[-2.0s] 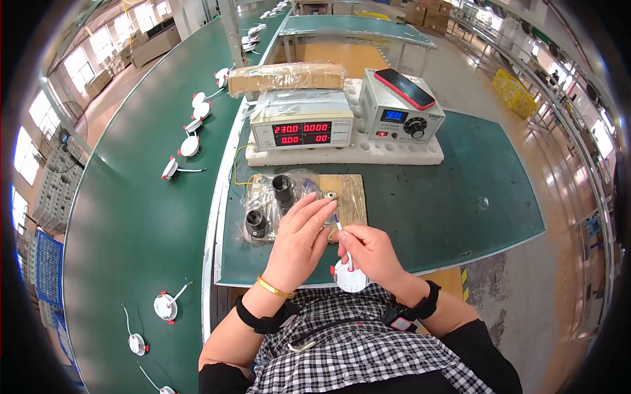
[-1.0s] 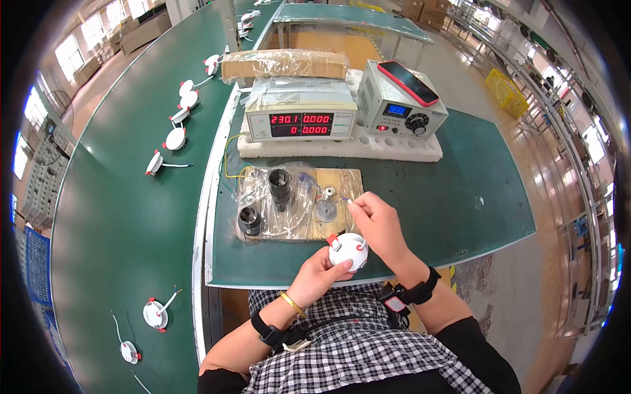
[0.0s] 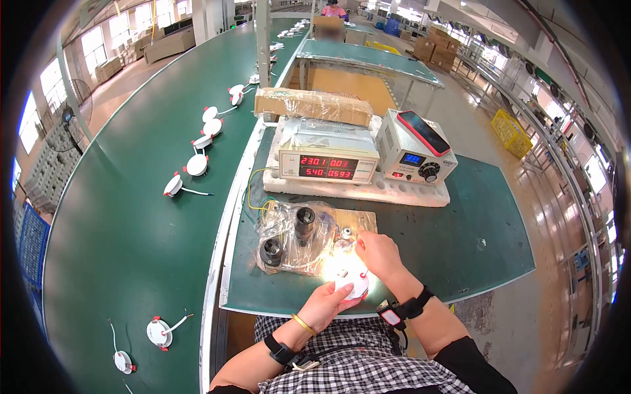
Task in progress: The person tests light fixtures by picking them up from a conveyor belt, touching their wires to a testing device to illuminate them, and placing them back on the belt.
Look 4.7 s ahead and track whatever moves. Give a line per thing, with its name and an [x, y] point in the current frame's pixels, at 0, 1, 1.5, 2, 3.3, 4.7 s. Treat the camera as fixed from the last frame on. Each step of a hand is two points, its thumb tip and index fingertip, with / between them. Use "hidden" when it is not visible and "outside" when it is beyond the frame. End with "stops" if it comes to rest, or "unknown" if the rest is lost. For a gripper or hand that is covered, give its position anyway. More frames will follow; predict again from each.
white round downlight with red clips: [351, 282] [352, 282] [353, 284] [343, 288] [162, 327] [162, 327]
white round downlight with red clips: [174, 185] [174, 185] [174, 185] [174, 185] [307, 307] [356, 289]
left hand: [349, 283]/[360, 283] [353, 289]/[360, 282] [348, 283]/[359, 281] [332, 286]/[345, 283] [248, 248]/[248, 248] [356, 296]/[358, 287]
right hand: [358, 245]/[362, 245] [358, 245]/[362, 245] [359, 245]/[362, 246] [349, 247]/[353, 246] [276, 269]/[266, 259] [364, 246]/[368, 249]

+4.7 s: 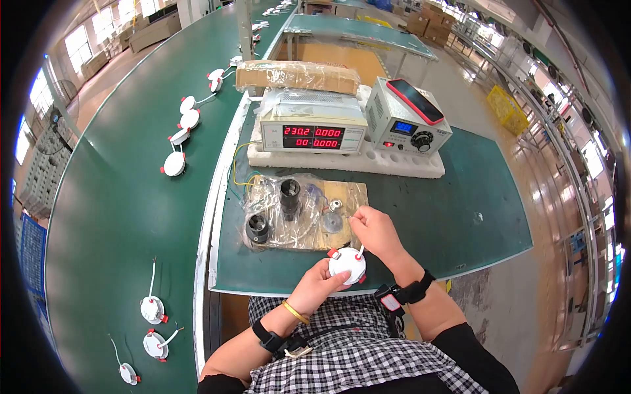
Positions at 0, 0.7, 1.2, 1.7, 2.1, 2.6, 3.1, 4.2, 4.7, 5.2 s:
white round downlight with red clips: [347, 265] [340, 263] [339, 263] [340, 262] [341, 262] [342, 264] [336, 272] [148, 306] stops
white round downlight with red clips: [175, 164] [175, 164] [175, 164] [175, 164] [175, 164] [175, 164] [175, 164] [148, 213] [329, 281] [355, 283]
left hand: [347, 272]/[348, 263] [335, 261]/[349, 263] [342, 267]/[347, 260] [345, 270]/[349, 261] [345, 271]/[351, 262] [340, 266]/[349, 260] [323, 266]/[338, 265] [169, 217]/[182, 204] [311, 283]/[329, 264] [322, 246]/[338, 218]
right hand: [354, 219]/[358, 222] [345, 216]/[350, 218] [344, 217]/[348, 220] [344, 217]/[349, 220] [344, 218]/[350, 220] [345, 218]/[351, 220] [338, 218]/[341, 218] [307, 251]/[300, 250] [334, 226]/[322, 231] [343, 239]/[332, 244]

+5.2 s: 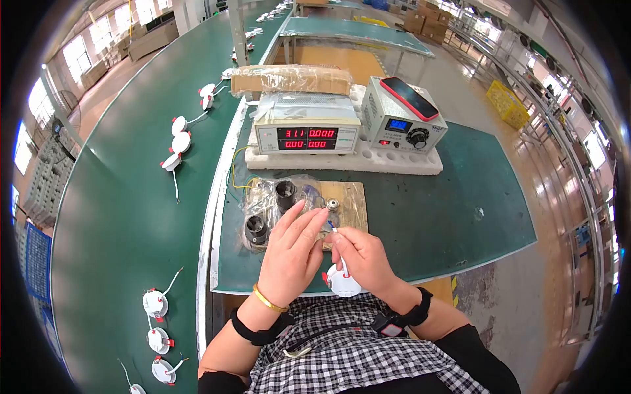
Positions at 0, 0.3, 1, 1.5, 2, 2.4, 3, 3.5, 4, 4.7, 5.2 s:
white round downlight with red clips: [344, 280] [336, 266] [341, 263] [331, 260] [332, 259] [333, 259] [334, 260] [342, 258] [213, 271] [156, 296] [156, 296]
white round downlight with red clips: [172, 162] [172, 162] [172, 162] [172, 162] [172, 162] [172, 162] [172, 162] [172, 162] [172, 162] [160, 183] [245, 282]
left hand: [315, 245]/[329, 216] [310, 250]/[300, 222] [345, 268]/[346, 261] [334, 261]/[347, 260] [339, 264]/[347, 260] [345, 268]/[349, 260] [343, 268]/[350, 261] [330, 252]/[350, 257] [215, 269]/[224, 261] [164, 224]/[162, 223] [194, 260]/[191, 259]
right hand: [336, 238]/[327, 243] [347, 219]/[336, 223] [349, 218]/[354, 220] [342, 216]/[348, 216] [343, 217]/[348, 217] [345, 218]/[348, 217] [344, 218]/[348, 216] [345, 219]/[348, 217] [320, 241]/[320, 228] [324, 265]/[321, 253] [240, 260]/[230, 247]

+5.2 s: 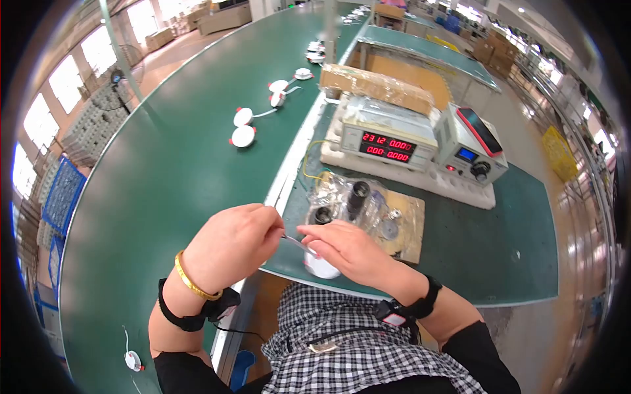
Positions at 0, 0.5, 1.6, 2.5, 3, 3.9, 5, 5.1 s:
white round downlight with red clips: [321, 263] [386, 273] [399, 265] [400, 267] [401, 267] [403, 271] [177, 278] [177, 278]
left hand: [276, 232]/[272, 231] [345, 237]/[350, 227] [397, 269]/[402, 265] [398, 270]/[406, 268] [398, 272]/[406, 269] [387, 261]/[407, 266] [245, 154]/[227, 138] [247, 156]/[231, 141]
right hand: [317, 243]/[309, 228] [404, 227]/[390, 226] [406, 229]/[409, 234] [404, 231]/[408, 235] [404, 231]/[407, 235] [408, 229]/[410, 235] [374, 269]/[372, 261] [370, 270]/[367, 262]

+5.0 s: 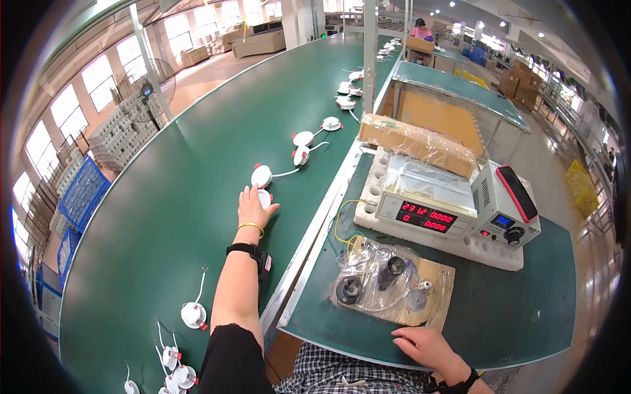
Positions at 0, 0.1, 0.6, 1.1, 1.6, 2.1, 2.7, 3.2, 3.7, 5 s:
white round downlight with red clips: [263, 199] [266, 201] [359, 346] [420, 374] [431, 349] [429, 347] [422, 338] stops
left hand: [274, 205]/[255, 186] [276, 208]/[259, 188] [336, 337]/[370, 311] [408, 333]/[435, 314] [406, 353]/[410, 327] [423, 350]/[426, 339] [419, 336]/[426, 336] stops
right hand: [398, 343]/[396, 334] [394, 343]/[392, 334] [415, 298]/[395, 287] [425, 336]/[417, 333] [459, 318]/[448, 313] [445, 309]/[446, 313] [435, 303]/[437, 307] stops

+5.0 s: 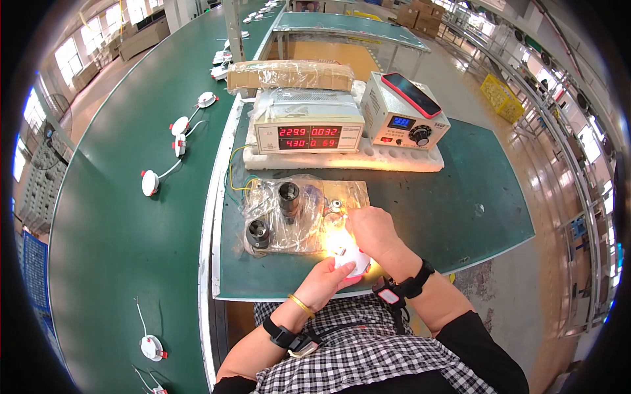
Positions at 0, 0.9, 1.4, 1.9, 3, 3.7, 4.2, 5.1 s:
white round downlight with red clips: [352, 262] [351, 262] [352, 262] [324, 274] [136, 323] stops
white round downlight with red clips: [150, 183] [150, 183] [150, 183] [150, 183] [169, 245] [377, 320] [372, 286] [345, 264]
left hand: [352, 263]/[360, 260] [353, 263]/[361, 262] [342, 254]/[358, 260] [307, 271]/[322, 269] [196, 249]/[206, 248] [329, 245]/[332, 245] [322, 267]/[320, 247] [347, 265]/[354, 258]

